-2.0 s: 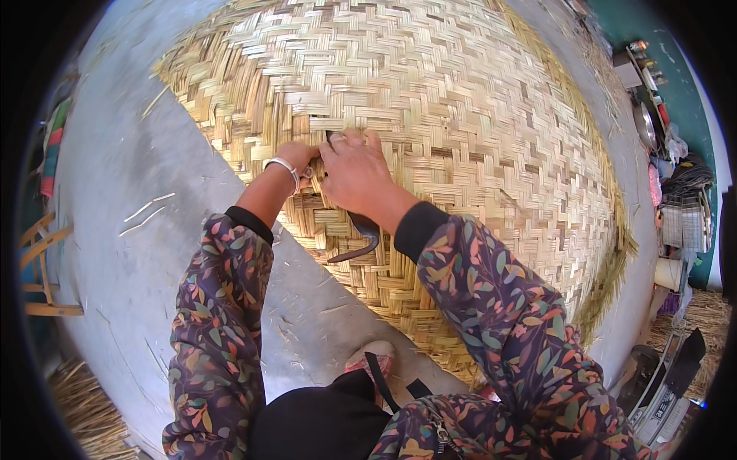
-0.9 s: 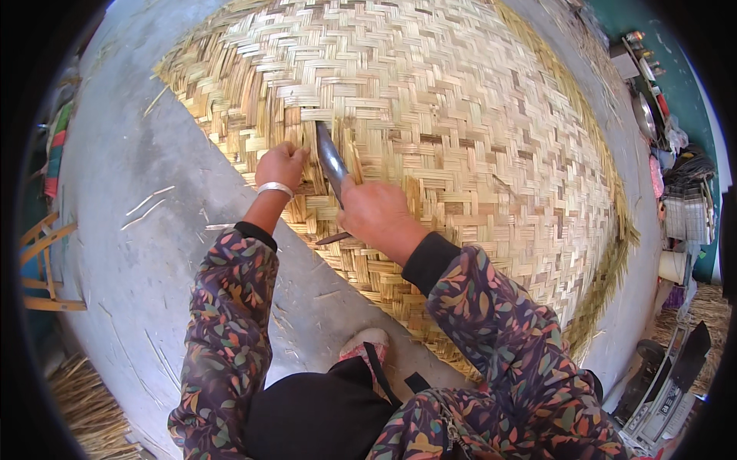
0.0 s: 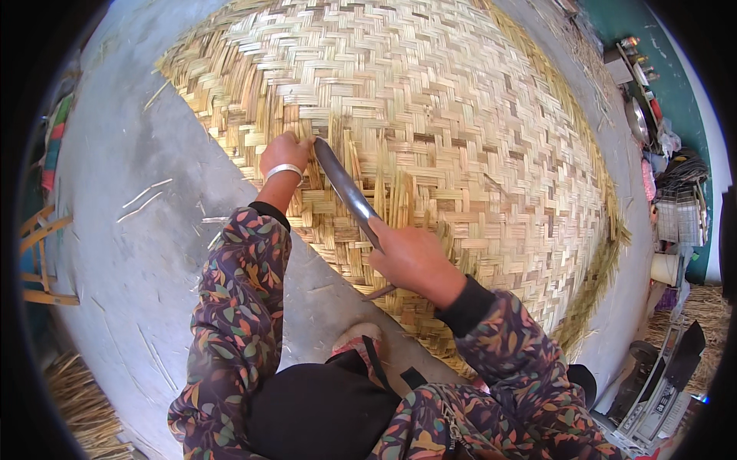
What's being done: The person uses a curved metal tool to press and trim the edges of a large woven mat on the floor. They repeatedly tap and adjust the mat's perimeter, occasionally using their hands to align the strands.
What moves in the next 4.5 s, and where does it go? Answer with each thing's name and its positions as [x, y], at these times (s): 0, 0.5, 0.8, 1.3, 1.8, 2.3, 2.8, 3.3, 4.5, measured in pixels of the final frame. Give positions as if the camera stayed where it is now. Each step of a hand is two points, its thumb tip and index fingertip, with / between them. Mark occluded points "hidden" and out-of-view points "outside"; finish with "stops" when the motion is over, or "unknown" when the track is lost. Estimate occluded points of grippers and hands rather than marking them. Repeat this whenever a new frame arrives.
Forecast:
curved metal blade tool: [360, 210] [345, 178] [340, 171] [351, 190] [337, 170] [332, 169] [359, 215] [394, 209] [373, 230]
left hand: [313, 139]/[296, 150] [302, 142]/[289, 147] [302, 148]/[293, 153] [300, 142]/[285, 148] [304, 141]/[293, 149] [301, 140]/[290, 144] [299, 130]/[286, 134] [328, 130]/[328, 127] [325, 152]/[321, 161]
right hand: [379, 253]/[382, 236] [358, 210]/[364, 207] [353, 196]/[355, 193] [368, 221]/[371, 219] [349, 200]/[354, 197] [339, 195]/[341, 191] [373, 254]/[375, 238] [423, 278]/[411, 234] [391, 250]/[368, 235]

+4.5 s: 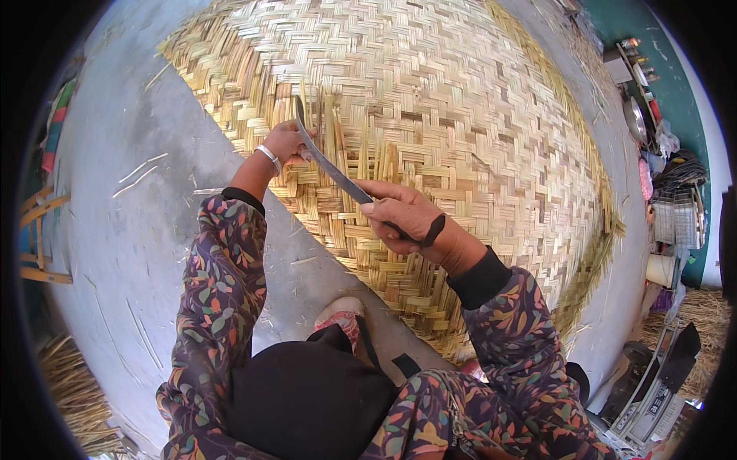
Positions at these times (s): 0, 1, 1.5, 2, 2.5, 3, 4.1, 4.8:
curved metal blade tool: [351, 190] [331, 166] [334, 165] [378, 221] [336, 224] [351, 180] [339, 176] [346, 181]
left hand: [314, 128]/[311, 137] [310, 119]/[308, 130] [318, 126]/[308, 137] [311, 128]/[299, 130] [323, 133]/[320, 141] [311, 126]/[312, 137] [312, 128]/[307, 141] [315, 145]/[295, 143]
right hand: [368, 208]/[347, 197] [332, 193]/[340, 186] [335, 193]/[343, 185] [408, 273]/[395, 236] [378, 270]/[353, 236] [356, 206]/[359, 203] [341, 199]/[348, 195] [354, 212]/[356, 206]

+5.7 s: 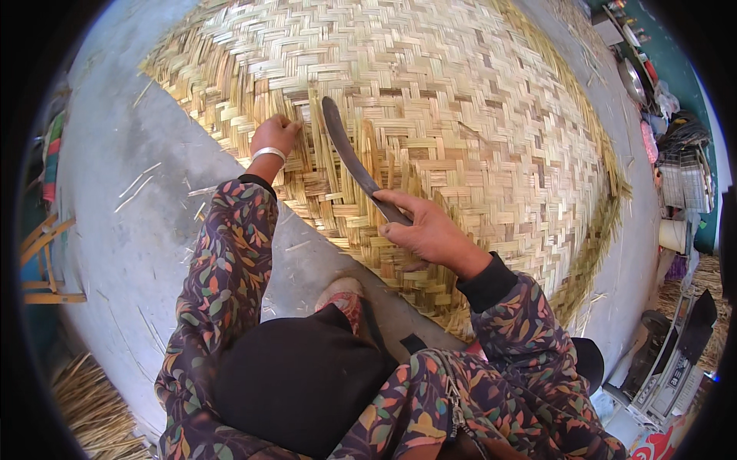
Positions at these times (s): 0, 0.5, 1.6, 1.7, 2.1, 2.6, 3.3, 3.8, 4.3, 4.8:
curved metal blade tool: [365, 182] [342, 197] [333, 170] [332, 172] [334, 172] [390, 203] [376, 182] [374, 190] [372, 191] [360, 191]
left hand: [297, 124]/[286, 128] [313, 137]/[313, 141] [300, 124]/[295, 138] [301, 131]/[298, 142] [305, 136]/[301, 146] [309, 139]/[297, 138] [331, 155]/[319, 163] [313, 156]/[314, 158] [329, 148]/[317, 156] [313, 142]/[315, 149]
right hand: [383, 229]/[377, 194] [375, 239]/[355, 209] [335, 202]/[342, 191] [335, 202]/[341, 190] [338, 200]/[343, 189] [412, 246]/[401, 213] [394, 215]/[379, 191] [391, 220]/[380, 195] [388, 223]/[377, 200] [373, 222]/[372, 216]

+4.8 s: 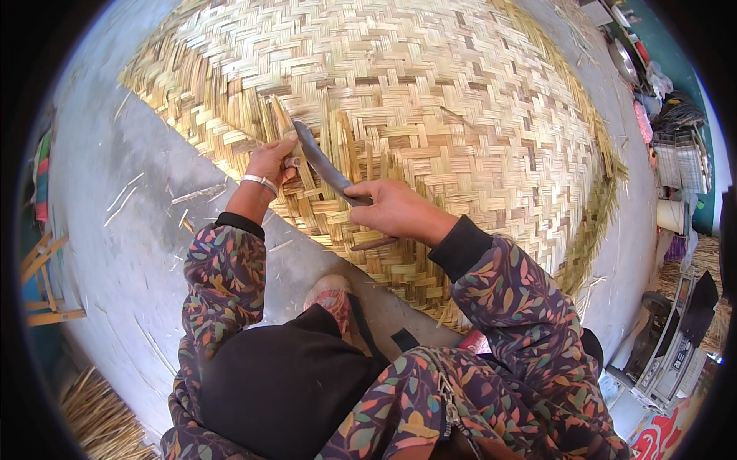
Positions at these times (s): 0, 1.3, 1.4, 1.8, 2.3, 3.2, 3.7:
curved metal blade tool: [341, 184] [367, 204] [386, 216] [394, 190] [381, 197] [375, 159] [385, 152]
left hand: [294, 136]/[296, 144] [308, 153]/[289, 161] [305, 146]/[288, 156] [323, 144]/[324, 145] [323, 83]/[314, 69] [311, 112]/[302, 111] [304, 190]/[309, 174]
right hand: [356, 216]/[356, 209] [390, 247]/[385, 226] [415, 256]/[404, 222] [424, 245]/[410, 210] [427, 222]/[404, 191] [402, 181]/[394, 165] [406, 183]/[398, 158]

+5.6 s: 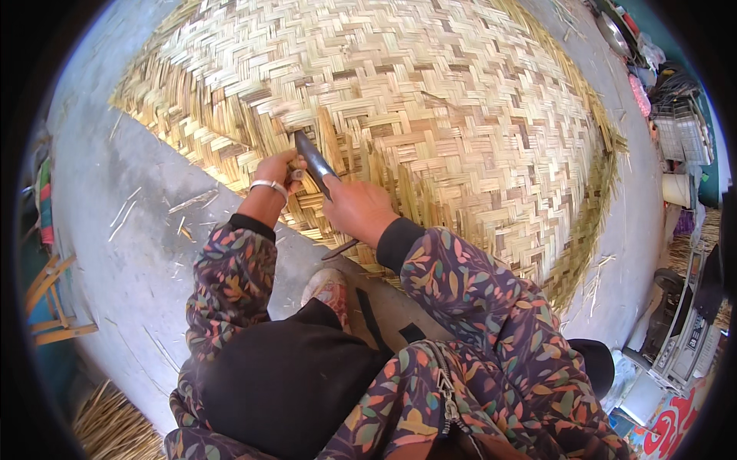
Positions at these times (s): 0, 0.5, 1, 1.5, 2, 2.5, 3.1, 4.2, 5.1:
curved metal blade tool: [325, 178] [346, 190] [387, 183] [358, 205] [349, 193] [343, 192] [397, 221] [365, 206] [374, 207]
left hand: [295, 147]/[298, 156] [306, 156]/[284, 165] [314, 145]/[313, 142] [310, 156]/[310, 167] [308, 149]/[308, 160] [315, 150]/[313, 159] [316, 152]/[300, 165] [320, 157]/[318, 165] [328, 172]/[311, 178]
right hand: [334, 203]/[336, 193] [362, 217]/[360, 202] [417, 226]/[400, 193] [379, 223]/[364, 214] [358, 218]/[361, 207] [351, 218]/[354, 204] [418, 257]/[412, 228] [380, 231]/[375, 218] [390, 240]/[390, 225]

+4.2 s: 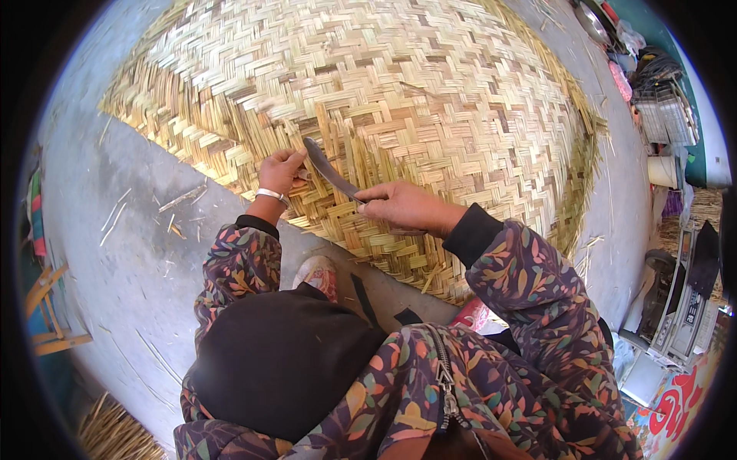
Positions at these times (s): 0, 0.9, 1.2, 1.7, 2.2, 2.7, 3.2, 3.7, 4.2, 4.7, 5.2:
curved metal blade tool: [349, 190] [357, 192] [410, 192] [395, 195] [380, 164] [376, 166] [382, 174] [380, 199] [371, 199] [372, 195] [358, 202]
left hand: [304, 149]/[302, 157] [312, 163]/[296, 170] [320, 146]/[311, 140] [325, 107]/[319, 85] [315, 123]/[310, 111] [307, 132]/[305, 131] [335, 221]/[339, 210] [333, 165]/[326, 169] [317, 162]/[317, 171] [316, 158]/[317, 169] [322, 153]/[319, 170]
right hand: [364, 212]/[359, 202] [375, 222]/[374, 209] [431, 230]/[418, 203] [435, 225]/[412, 196] [408, 189]/[395, 167] [402, 189]/[391, 170] [402, 198]/[391, 176] [406, 230]/[390, 213] [386, 224]/[382, 214] [382, 215]/[378, 206] [365, 226]/[364, 208]

